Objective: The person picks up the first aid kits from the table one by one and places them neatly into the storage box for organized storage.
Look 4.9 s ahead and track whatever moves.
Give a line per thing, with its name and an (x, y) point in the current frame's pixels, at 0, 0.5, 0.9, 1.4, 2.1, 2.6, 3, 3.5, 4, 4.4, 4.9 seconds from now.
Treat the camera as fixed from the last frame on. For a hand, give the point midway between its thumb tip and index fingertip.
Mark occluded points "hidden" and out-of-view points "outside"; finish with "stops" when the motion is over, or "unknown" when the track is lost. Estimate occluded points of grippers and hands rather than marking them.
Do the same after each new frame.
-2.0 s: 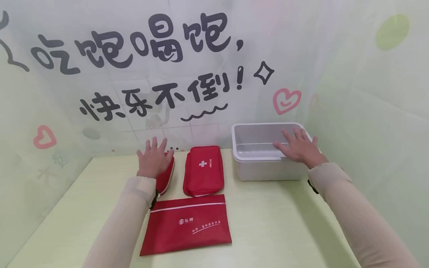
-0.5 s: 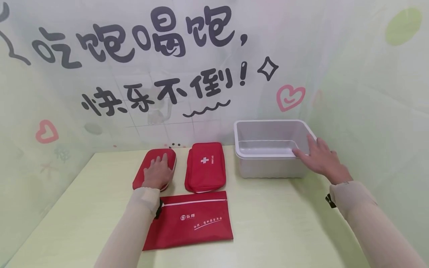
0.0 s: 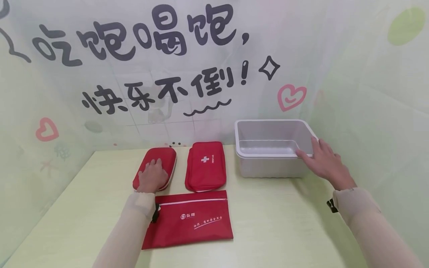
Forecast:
red hard-shell zip case: (156, 166) (156, 166) (160, 167) (159, 167) (162, 162) (163, 160) (166, 160) (175, 153) (185, 145) (195, 138) (212, 132)
left hand: (156, 171) (148, 172) (146, 171) (146, 171) (140, 161) (136, 157) (138, 156) (144, 148) (151, 140) (160, 133) (178, 124)

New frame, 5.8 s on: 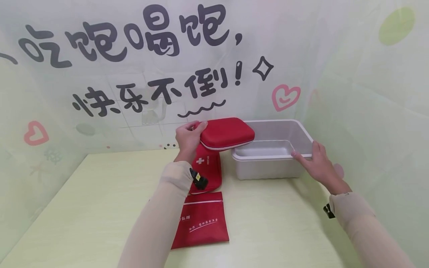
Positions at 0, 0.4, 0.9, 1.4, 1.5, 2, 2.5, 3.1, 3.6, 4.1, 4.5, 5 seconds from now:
red hard-shell zip case: (226, 133) (236, 136) (246, 137) (253, 140) (254, 140) (254, 143) (251, 145) (259, 148) (264, 152) stops
left hand: (196, 121) (206, 119) (218, 119) (226, 121) (228, 121) (235, 124) (239, 127) (244, 133) (242, 130) (228, 127) (216, 128) (201, 134)

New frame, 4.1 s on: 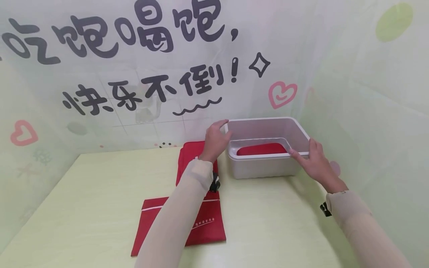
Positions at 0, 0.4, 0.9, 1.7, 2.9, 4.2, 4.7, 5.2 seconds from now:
red first aid pouch with white cross: (188, 158) (188, 158) (188, 158) (188, 158) (195, 162) stops
left hand: (225, 125) (211, 126) (197, 133) (186, 141) (180, 154) (177, 148) (173, 146) (171, 147)

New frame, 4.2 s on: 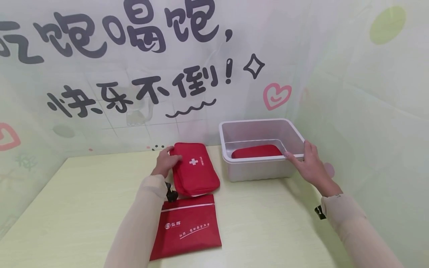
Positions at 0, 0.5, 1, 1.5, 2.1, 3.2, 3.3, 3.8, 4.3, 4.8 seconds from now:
red first aid pouch with white cross: (195, 169) (195, 168) (194, 170) (194, 170) (191, 165) (184, 145) (184, 144) (182, 138) (191, 132) (201, 129)
left hand: (171, 151) (167, 149) (164, 150) (163, 150) (159, 146) (149, 135) (147, 134) (145, 131) (152, 125) (161, 123)

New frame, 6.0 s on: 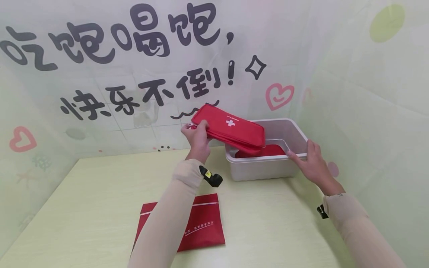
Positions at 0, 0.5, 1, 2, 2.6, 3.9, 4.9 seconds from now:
red first aid pouch with white cross: (229, 129) (241, 129) (248, 130) (257, 134) (266, 139) (261, 147) (261, 147)
left hand: (193, 123) (206, 122) (214, 123) (229, 127) (244, 136) (212, 127) (192, 143)

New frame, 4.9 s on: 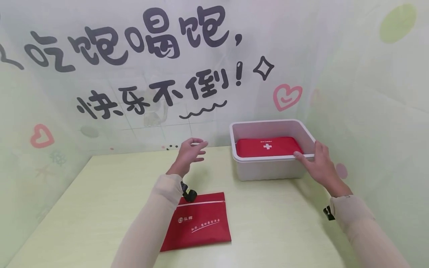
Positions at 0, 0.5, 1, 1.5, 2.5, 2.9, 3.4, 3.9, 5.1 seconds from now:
left hand: (200, 142) (186, 152) (174, 161) (166, 169) (159, 182) (154, 185) (160, 189) (164, 196) (167, 192)

